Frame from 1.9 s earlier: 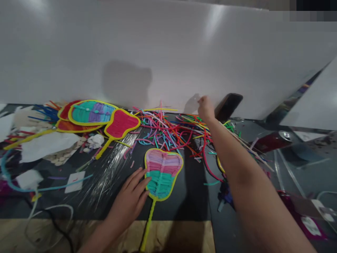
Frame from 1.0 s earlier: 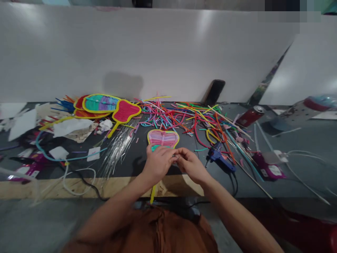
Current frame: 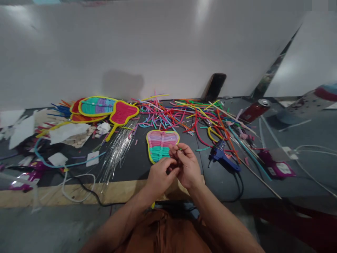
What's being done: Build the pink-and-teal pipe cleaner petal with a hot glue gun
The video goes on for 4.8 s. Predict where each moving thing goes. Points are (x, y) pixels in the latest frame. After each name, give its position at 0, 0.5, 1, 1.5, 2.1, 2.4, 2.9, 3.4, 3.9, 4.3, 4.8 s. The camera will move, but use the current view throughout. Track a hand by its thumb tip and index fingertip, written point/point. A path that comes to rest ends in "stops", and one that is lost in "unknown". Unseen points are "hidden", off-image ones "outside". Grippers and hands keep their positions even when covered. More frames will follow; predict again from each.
blue hot glue gun: (222, 155) (222, 155) (222, 155) (222, 155) (222, 155) (219, 152) (243, 151) (200, 160) (199, 159) (198, 159) (185, 136)
thin brownish pipe cleaner piece: (177, 153) (174, 153) hidden hidden hidden hidden hidden (175, 147) (175, 147) (174, 147) (157, 135)
left hand: (176, 168)/(178, 166) (168, 159)/(168, 162) (161, 153)/(162, 157) (159, 154)/(157, 153) (171, 152)/(167, 154) (176, 153)/(173, 151) (177, 149)/(173, 152) (174, 144)/(169, 149) (173, 144)/(169, 150) (174, 145)/(170, 150) (152, 134)/(151, 135)
right hand: (177, 150)/(180, 147) (186, 149)/(184, 139) (182, 144)/(176, 146) (198, 116)/(196, 119) (226, 158)/(224, 153) (223, 158)/(222, 150) (235, 154)/(232, 155) (199, 166)/(191, 167) (197, 163)/(191, 168) (196, 165)/(191, 170) (181, 140)/(182, 143)

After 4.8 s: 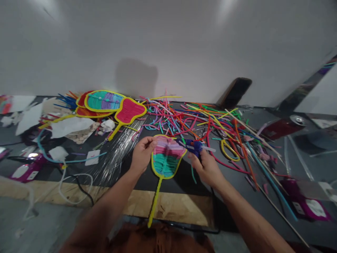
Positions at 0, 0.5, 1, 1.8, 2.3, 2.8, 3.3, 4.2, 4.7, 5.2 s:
blue hot glue gun: (195, 148) (185, 144) (186, 145) (210, 138) (211, 139) (212, 139) (211, 141) (209, 141) (211, 140) (212, 141)
thin brownish pipe cleaner piece: (164, 143) (160, 142) (160, 143) (176, 139) (177, 138) (177, 138) (177, 138) (178, 138) stops
left hand: (159, 142)/(157, 142) (158, 144)/(157, 145) (158, 143)/(159, 145) (168, 138)/(171, 140) (168, 135)/(168, 138) (162, 145)/(168, 140) (166, 140)/(168, 140) (171, 138)/(171, 139) (172, 136)/(171, 138) (165, 139)/(168, 138)
right hand: (190, 154)/(191, 157) (184, 152)/(186, 154) (186, 153)/(188, 156) (209, 144)/(205, 151) (209, 145)/(205, 150) (208, 147)/(205, 151) stops

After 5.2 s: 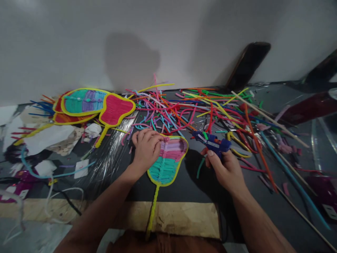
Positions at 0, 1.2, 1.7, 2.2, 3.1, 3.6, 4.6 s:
blue hot glue gun: (214, 143) (230, 166) (224, 176) stops
short pink pipe cleaner: hidden hidden hidden hidden hidden (171, 111) (146, 99)
left hand: (157, 142)/(162, 139) (145, 184)/(147, 169) (133, 180)/(130, 163) (149, 195)/(152, 181) (168, 215)/(169, 194) (165, 217)/(166, 193) (131, 175)/(138, 165)
right hand: (209, 150)/(205, 152) (234, 175)/(232, 158) (193, 184)/(197, 190) (201, 133)/(202, 134) (171, 128)/(161, 127) (174, 116)/(171, 115) (137, 103)/(149, 104)

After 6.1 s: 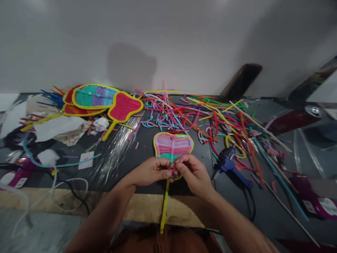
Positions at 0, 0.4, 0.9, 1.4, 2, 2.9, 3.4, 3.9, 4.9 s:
left hand: (176, 174)/(175, 176) (174, 164)/(171, 165) (175, 166)/(173, 164) (171, 159)/(168, 163) (169, 170)/(167, 175) (170, 162)/(170, 166) (172, 165)/(174, 162) (171, 160)/(170, 162) (174, 162)/(171, 162)
right hand: (178, 164)/(178, 165) (175, 164)/(175, 165) (180, 159)/(180, 158) (172, 166)/(173, 167) (171, 165)/(172, 169) (174, 164)/(174, 166) (177, 159)/(177, 162) (176, 162)/(174, 162) (176, 161)/(175, 163)

